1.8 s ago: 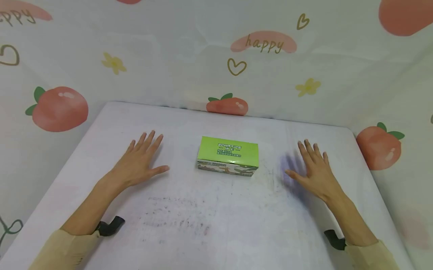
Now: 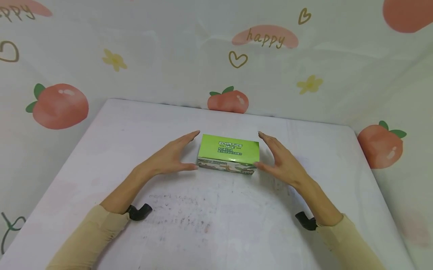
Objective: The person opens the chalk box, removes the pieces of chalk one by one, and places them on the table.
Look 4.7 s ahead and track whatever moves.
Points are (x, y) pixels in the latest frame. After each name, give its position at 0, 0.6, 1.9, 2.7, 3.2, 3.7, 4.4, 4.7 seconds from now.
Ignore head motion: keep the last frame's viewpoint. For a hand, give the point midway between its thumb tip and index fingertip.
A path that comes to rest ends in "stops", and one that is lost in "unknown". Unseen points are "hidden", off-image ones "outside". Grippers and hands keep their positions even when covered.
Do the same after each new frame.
left hand: (196, 149) (203, 149) stops

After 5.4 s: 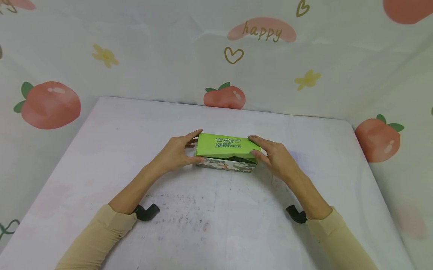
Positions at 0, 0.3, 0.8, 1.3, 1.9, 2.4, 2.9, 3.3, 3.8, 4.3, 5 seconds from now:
right hand: (248, 146) (248, 144) (251, 138) (253, 127) (254, 124) (255, 133) (256, 145) (253, 145) (252, 143) (251, 146) (248, 146)

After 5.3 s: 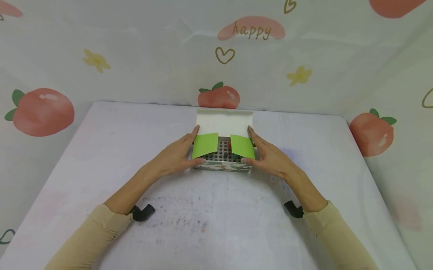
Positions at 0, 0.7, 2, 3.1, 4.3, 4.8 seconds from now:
left hand: (199, 143) (200, 144) (195, 137) (185, 145) (189, 147) (189, 146)
right hand: (244, 143) (243, 144) (251, 145) (258, 150) stops

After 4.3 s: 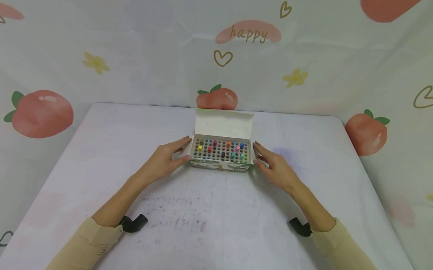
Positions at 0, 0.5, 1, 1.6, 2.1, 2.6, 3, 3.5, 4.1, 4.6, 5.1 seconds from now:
blue chalk stick: (242, 146) (242, 146) (242, 146) (242, 146) (242, 146) (239, 145) (237, 145) (239, 144) (238, 142) (240, 135) (249, 138)
left hand: (188, 148) (188, 147) (191, 146) (198, 147) (197, 147) (194, 147) (193, 147) unknown
right hand: (253, 152) (253, 151) (256, 150) (252, 142) (245, 143) (238, 145) (236, 145) (236, 144) (236, 138) (240, 129) (252, 128)

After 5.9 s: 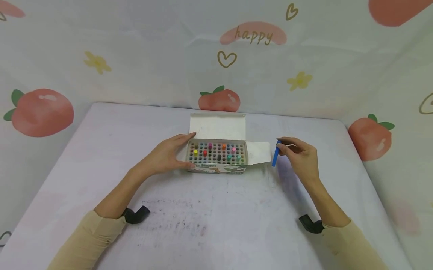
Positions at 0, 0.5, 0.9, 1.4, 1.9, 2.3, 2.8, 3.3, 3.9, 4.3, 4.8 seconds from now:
blue chalk stick: (276, 154) (280, 165) (278, 169) stops
right hand: (278, 143) (280, 154) (276, 158) (278, 160) (282, 151) (275, 147) (258, 152) (244, 157) (238, 159) stops

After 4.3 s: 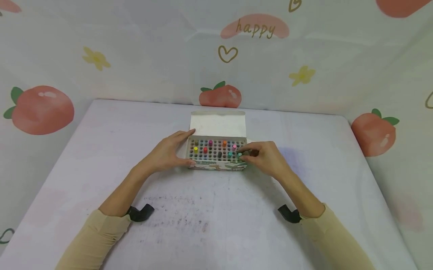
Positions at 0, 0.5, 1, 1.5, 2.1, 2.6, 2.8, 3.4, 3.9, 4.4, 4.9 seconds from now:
mint green chalk stick: (239, 155) (240, 155) (240, 152) (244, 149) (256, 149) (267, 153) (271, 156) (275, 163) (273, 167) stops
right hand: (237, 157) (237, 156) (238, 151) (244, 142) (259, 140) (269, 143) (272, 146) (275, 151) (275, 154) stops

